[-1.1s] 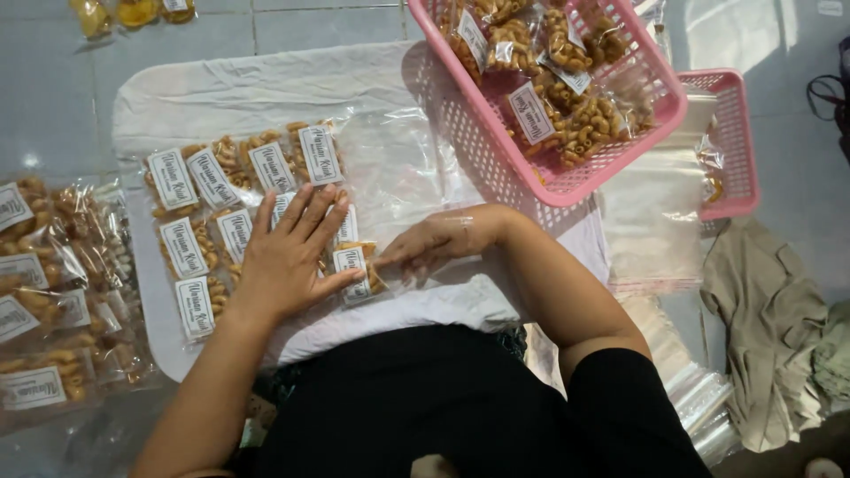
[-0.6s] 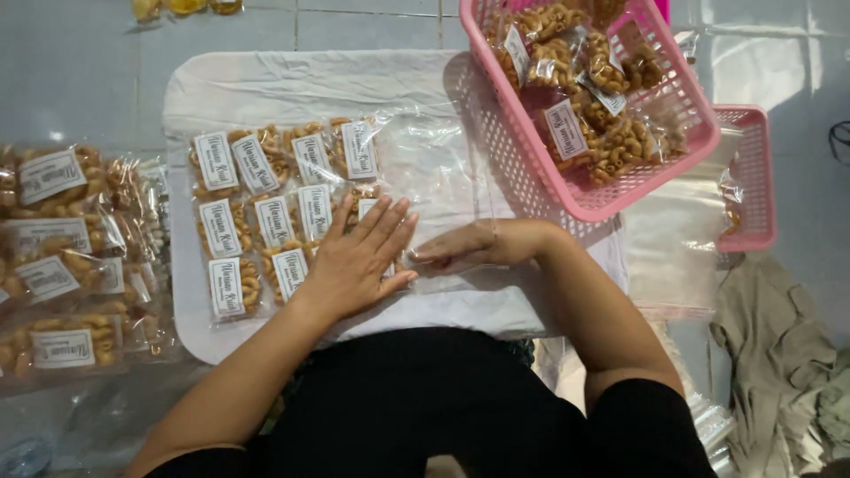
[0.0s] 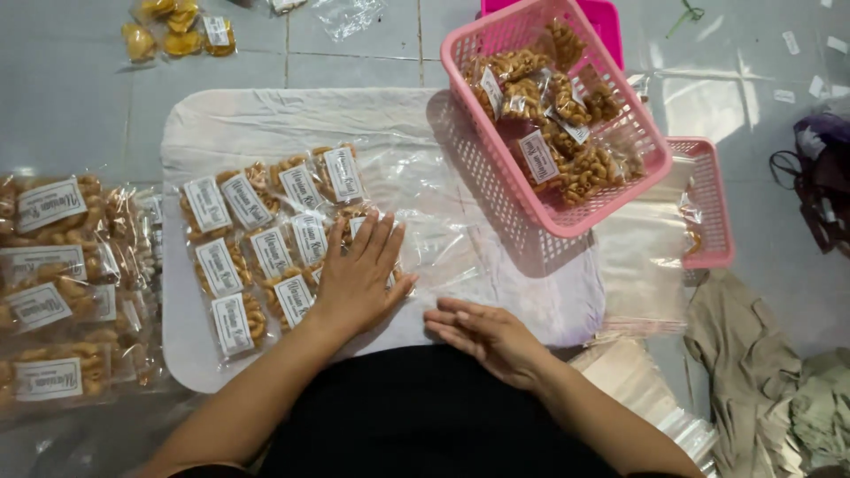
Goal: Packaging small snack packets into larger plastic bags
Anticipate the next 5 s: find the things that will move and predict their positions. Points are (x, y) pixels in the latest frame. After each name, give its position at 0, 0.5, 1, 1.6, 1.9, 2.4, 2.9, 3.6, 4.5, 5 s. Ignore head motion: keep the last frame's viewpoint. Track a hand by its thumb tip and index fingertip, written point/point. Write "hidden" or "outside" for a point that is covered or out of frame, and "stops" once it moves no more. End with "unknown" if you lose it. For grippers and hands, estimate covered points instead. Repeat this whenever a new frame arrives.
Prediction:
large clear plastic bag filled with snack packets: (299, 242) (299, 242) (330, 238) (329, 237) (349, 205) (353, 85) (361, 206) (359, 190) (353, 201) (353, 196)
left hand: (414, 277)/(400, 232) (390, 242)/(402, 214) (338, 176)/(336, 124) (332, 162)/(331, 141) (316, 114)/(311, 84) (244, 117)/(187, 80) (310, 254)/(313, 232) (393, 243)/(379, 192) (392, 227)/(370, 174) (326, 233)/(338, 204)
right hand: (462, 316)/(443, 302) (437, 293)/(429, 298) (419, 288)/(423, 302) (436, 268)/(443, 272) (465, 191)/(469, 195) (522, 134)/(550, 90) (483, 238)/(464, 230) (395, 223)/(391, 171) (394, 204)/(387, 157) (459, 209)/(433, 186)

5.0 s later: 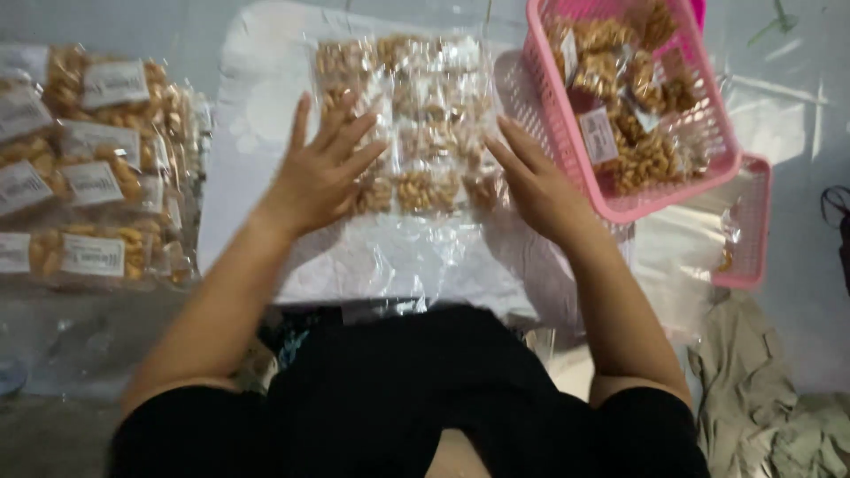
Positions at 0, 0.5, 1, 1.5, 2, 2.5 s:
large clear plastic bag filled with snack packets: (405, 139) (405, 139) (406, 151) (412, 163) stops
left hand: (366, 176)/(386, 148) (354, 261)/(362, 238) (346, 265)/(345, 258) (337, 272)/(341, 256) (346, 212)/(346, 213) (348, 186)/(341, 183)
right hand: (504, 180)/(486, 150) (514, 244)/(501, 215) (515, 252)/(500, 246) (505, 271)/(491, 266) (506, 211)/(498, 206) (486, 196)/(488, 185)

